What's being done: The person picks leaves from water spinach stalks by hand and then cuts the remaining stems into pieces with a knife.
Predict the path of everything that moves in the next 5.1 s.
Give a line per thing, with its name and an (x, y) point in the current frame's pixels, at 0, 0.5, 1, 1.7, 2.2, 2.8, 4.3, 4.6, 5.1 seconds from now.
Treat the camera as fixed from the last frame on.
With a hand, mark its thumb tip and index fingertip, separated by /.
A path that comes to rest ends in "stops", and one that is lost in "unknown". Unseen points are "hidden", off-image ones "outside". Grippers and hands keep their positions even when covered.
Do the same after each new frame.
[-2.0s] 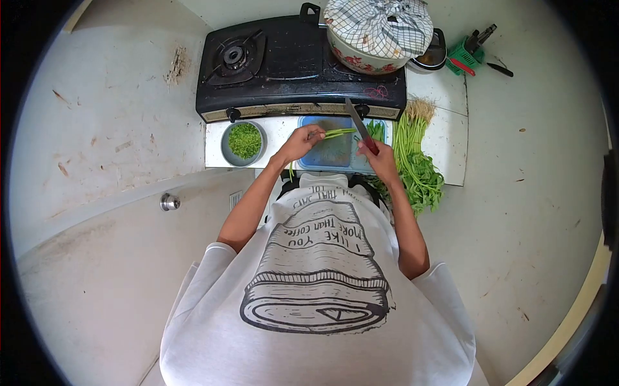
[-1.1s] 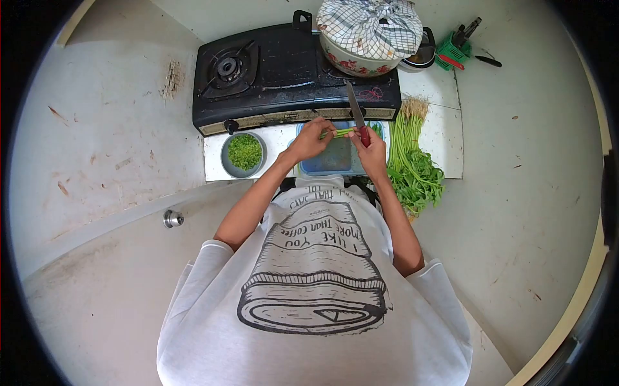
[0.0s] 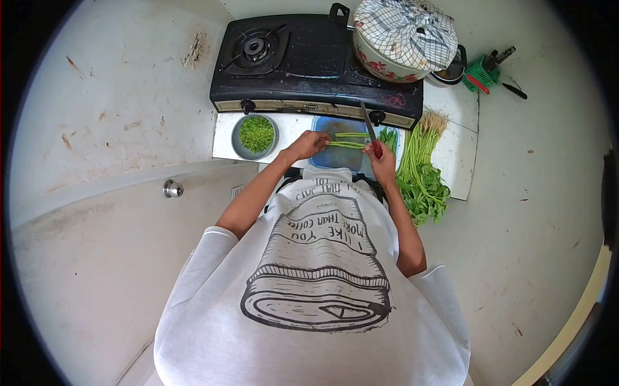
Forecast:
kitchen knife with red handle: (370, 130) (365, 140) (365, 142) (336, 163) (337, 162) (332, 150) (369, 173) (370, 175) (366, 184)
left hand: (326, 143)/(330, 141) (326, 149)/(328, 145) (327, 151)/(328, 147) (327, 149)/(328, 146) (327, 149)/(328, 146) (327, 150)/(328, 146) (337, 146)/(337, 141) (345, 147)/(349, 141) (348, 152)/(354, 143)
right hand: (367, 147)/(368, 146) (365, 149)/(370, 148) (366, 153)/(370, 149) (336, 180)/(345, 182) (336, 181)/(345, 185) (335, 166)/(342, 170) (366, 191)/(368, 194) (365, 193)/(367, 197) (363, 199)/(367, 201)

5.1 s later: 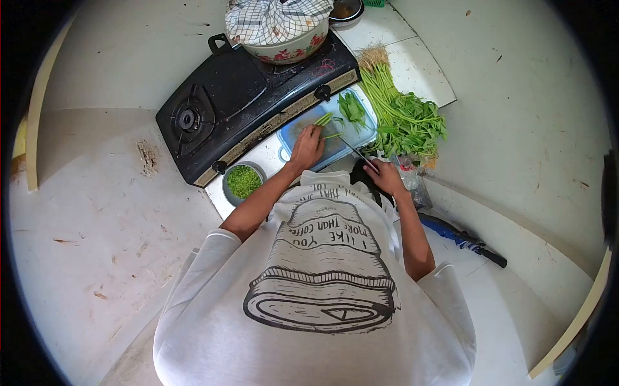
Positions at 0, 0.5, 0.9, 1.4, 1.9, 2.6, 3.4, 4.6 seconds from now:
kitchen knife with red handle: (359, 153) (346, 148) (345, 145) (341, 145) (339, 142) (377, 147) (382, 159) (329, 143)
bundle of cut stem lengths: (323, 121) (322, 125) (321, 124) (324, 124) (324, 123) (373, 125) (365, 129) (365, 129)
left hand: (322, 140)/(321, 129) (311, 128)/(311, 118) (320, 133)/(321, 120) (319, 134)/(320, 122) (322, 134)/(322, 120) (364, 134)/(368, 122) (348, 130)/(348, 121) (308, 151)/(306, 144)
right hand: (366, 168)/(371, 167) (353, 158)/(360, 166) (354, 155)/(358, 164) (350, 152)/(350, 162) (346, 147)/(347, 158) (382, 154)/(378, 164) (389, 168)/(386, 180) (340, 152)/(350, 155)

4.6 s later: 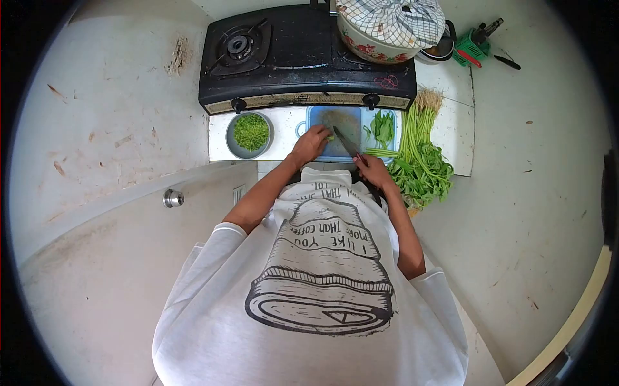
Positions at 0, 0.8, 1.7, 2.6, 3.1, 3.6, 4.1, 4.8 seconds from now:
kitchen knife with red handle: (349, 146) (347, 135) (341, 136) (336, 133) (338, 132) (332, 132) (333, 133) (337, 137)
bunch of water spinach stems: (327, 138) (322, 126) stops
left hand: (327, 141)/(328, 133) (319, 128)/(317, 124) (318, 126)/(324, 122) (318, 129)/(324, 125) stops
right hand: (354, 158)/(359, 166) (356, 147)/(363, 151) (348, 149)/(357, 148) (344, 147)/(351, 149) (343, 149)/(351, 149) (338, 146)/(346, 146) (338, 146)/(346, 146) (344, 151)/(349, 152)

